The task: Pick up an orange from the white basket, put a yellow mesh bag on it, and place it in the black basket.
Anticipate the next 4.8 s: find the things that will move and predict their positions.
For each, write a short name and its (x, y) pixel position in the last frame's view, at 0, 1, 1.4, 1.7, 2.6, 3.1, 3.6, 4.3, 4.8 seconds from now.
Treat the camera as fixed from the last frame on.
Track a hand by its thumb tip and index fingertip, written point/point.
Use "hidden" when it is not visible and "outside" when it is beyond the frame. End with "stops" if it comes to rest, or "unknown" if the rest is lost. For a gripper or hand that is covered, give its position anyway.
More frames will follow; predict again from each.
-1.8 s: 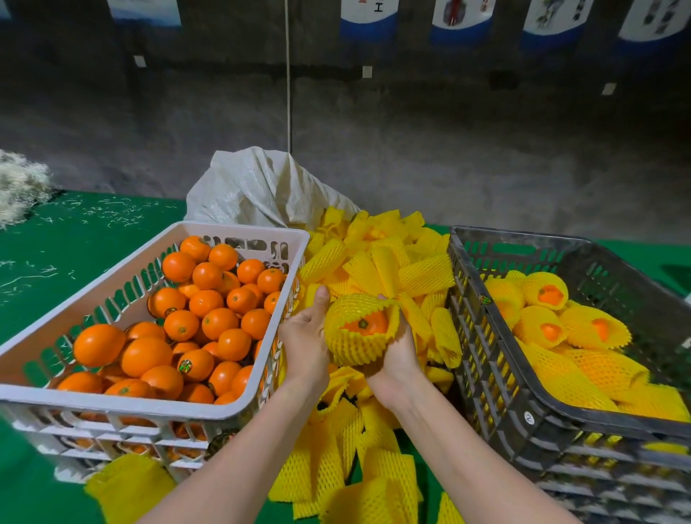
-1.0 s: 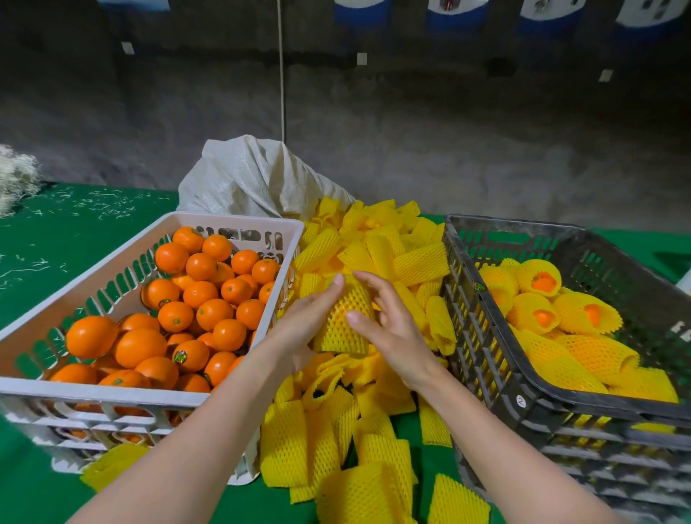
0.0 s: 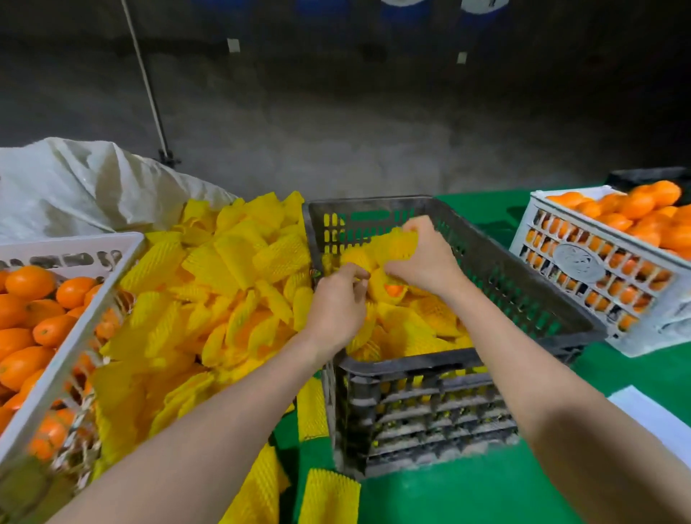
orange in yellow mesh sleeve: (392, 248) (401, 311) stops
yellow mesh sleeve: hidden (266, 339) (230, 335) (179, 361) outside outside outside outside (110, 404)
orange: hidden hidden hidden hidden hidden hidden outside outside (93, 325)
left hand: (359, 277)/(365, 276) (140, 321)/(151, 318) (147, 348)/(143, 322) (174, 348)/(170, 334) outside unknown
right hand: (385, 263)/(403, 231) (272, 396)/(261, 366) (222, 350)/(230, 323) (193, 344)/(184, 316) outside outside outside outside (53, 341)/(59, 348)

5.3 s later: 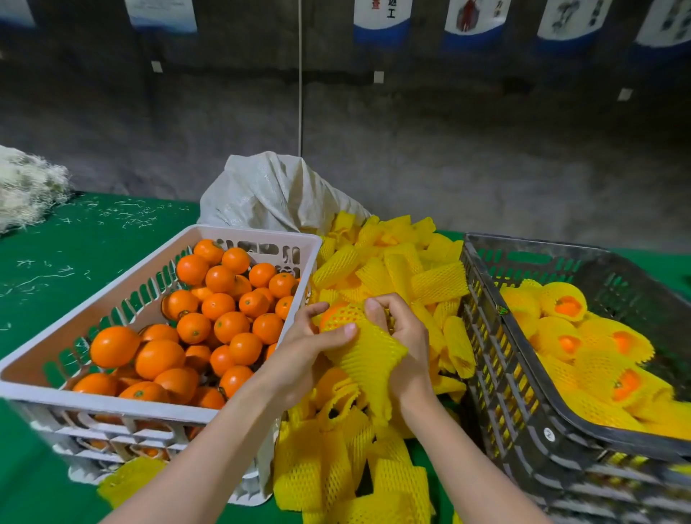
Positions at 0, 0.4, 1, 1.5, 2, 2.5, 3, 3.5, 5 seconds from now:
yellow mesh sleeve: (365, 351) (347, 351) (360, 350) (362, 348) (363, 349) (369, 342) (443, 300) (687, 385) hidden
orange: (340, 324) (346, 331) (354, 348) (359, 345) (364, 351) (369, 342) (447, 300) (687, 385) hidden
left hand: (361, 330)/(343, 302) (326, 305)/(362, 310) (341, 303)/(367, 308) (341, 301)/(345, 318) (343, 291)/(344, 327) (381, 313)/(384, 318) (376, 284)/(405, 291) (610, 373)/(624, 375) (383, 395)/(375, 386)
right hand: (367, 299)/(364, 320) (365, 299)/(363, 320) (371, 309)/(368, 335) (379, 313)/(352, 317) (377, 318)/(361, 328) (390, 310)/(398, 301) (418, 304)/(454, 258) (659, 386)/(680, 348) (401, 369)/(391, 351)

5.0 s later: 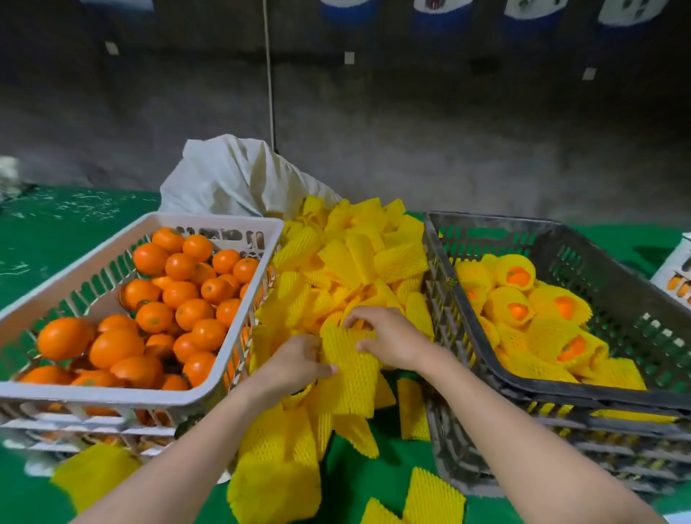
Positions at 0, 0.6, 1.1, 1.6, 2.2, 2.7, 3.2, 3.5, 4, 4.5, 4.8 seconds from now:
yellow mesh sleeve: (349, 365) (214, 283) (172, 337) (174, 338) (169, 330) (316, 329) (348, 319) (334, 329) (346, 326) (341, 328) (348, 324)
orange: hidden hidden (174, 271) (210, 279) (208, 264) (281, 286) (321, 298) (331, 314) (340, 320) (338, 325) (348, 322)
left hand: (338, 368)/(331, 360) (203, 294)/(195, 264) (181, 288)/(176, 284) (213, 274)/(214, 269) (196, 246)/(227, 262) (282, 272)/(296, 266) (328, 292)/(325, 278) (309, 283)/(327, 289) (312, 277)/(327, 288) (309, 278)/(306, 316) (316, 284)/(339, 320)
right hand: (355, 342)/(345, 326) (229, 276)/(235, 281) (180, 320)/(188, 316) (175, 321)/(186, 306) (187, 296)/(183, 279) (304, 293)/(302, 293) (348, 294)/(348, 290) (348, 285)/(356, 311) (356, 288)/(337, 317) (353, 289)/(329, 299) (360, 291)/(329, 294)

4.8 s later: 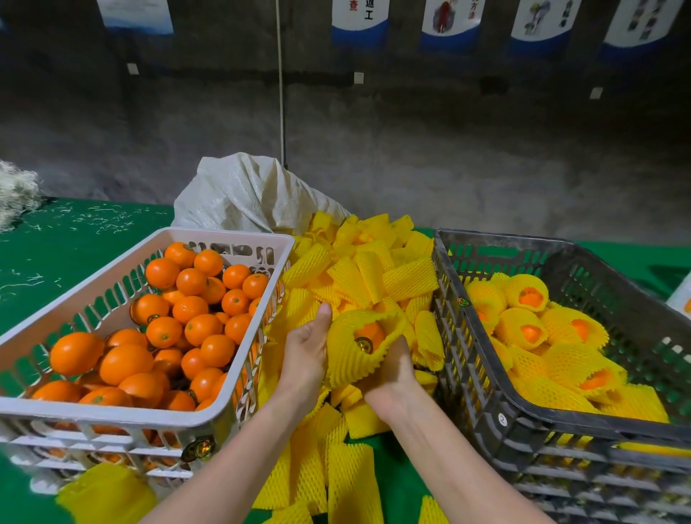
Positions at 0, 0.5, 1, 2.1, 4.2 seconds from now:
yellow mesh sleeve: (360, 346) (357, 350) (368, 347) (630, 343) hidden
orange: (360, 344) (356, 349) (365, 344) (623, 342) hidden
left hand: (329, 305)/(351, 342) (353, 306)/(373, 341) (356, 301)/(351, 310) (561, 359)/(545, 359) (123, 379)/(119, 375)
right hand: (372, 312)/(340, 314) (378, 308)/(367, 309) (338, 358)/(356, 314) (591, 341)/(602, 314) (159, 332)/(168, 320)

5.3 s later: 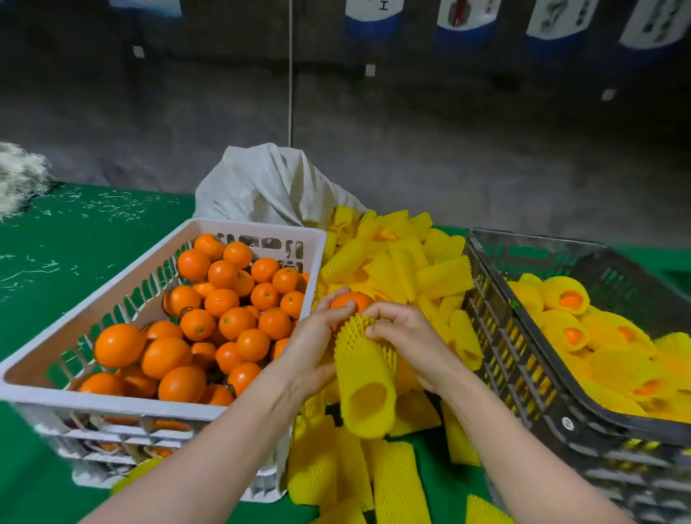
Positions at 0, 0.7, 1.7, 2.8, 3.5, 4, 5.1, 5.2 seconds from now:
yellow mesh sleeve: (365, 376) (403, 351) (419, 348) (413, 357) (441, 328) (627, 275) (683, 314) (683, 314)
orange: (351, 310) (411, 322) (412, 342) (413, 355) (444, 330) (627, 275) (683, 314) (683, 314)
left hand: (357, 303)/(360, 286) (382, 296)/(421, 305) (379, 281)/(395, 306) (393, 299)/(402, 331) (390, 284)/(401, 295) (602, 333)/(587, 326) (514, 305)/(529, 311) (440, 289)/(453, 297)
right hand: (362, 330)/(357, 326) (426, 312)/(423, 315) (418, 308)/(401, 321) (420, 313)/(407, 315) (410, 342)/(433, 302) (601, 283)/(627, 258) (551, 236)/(540, 236) (505, 254)/(494, 256)

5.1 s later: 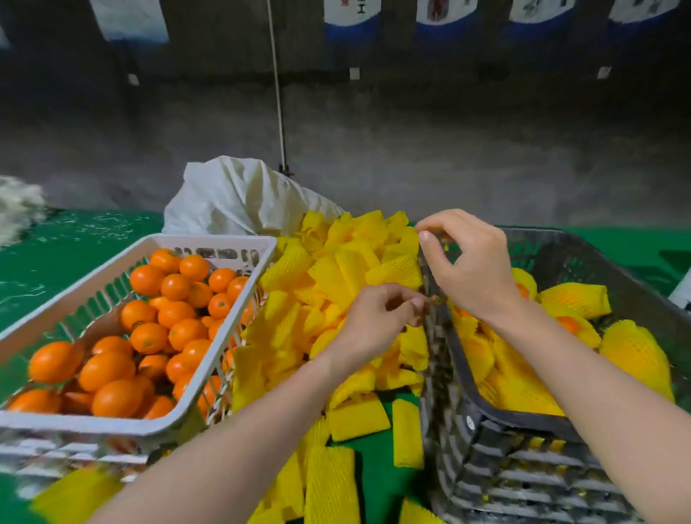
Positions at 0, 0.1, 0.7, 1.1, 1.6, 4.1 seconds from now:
orange: hidden hidden (167, 353) (194, 324) stops
left hand: (415, 301)/(425, 307) (336, 290)/(344, 298) (128, 323)/(126, 311) (184, 298)/(173, 268) (179, 303)/(179, 273) (225, 299)/(218, 272)
right hand: (427, 228)/(421, 229) (375, 251)/(370, 253) (159, 354)/(167, 341) (184, 333)/(186, 302) (178, 325)/(191, 309) (178, 316)/(184, 308)

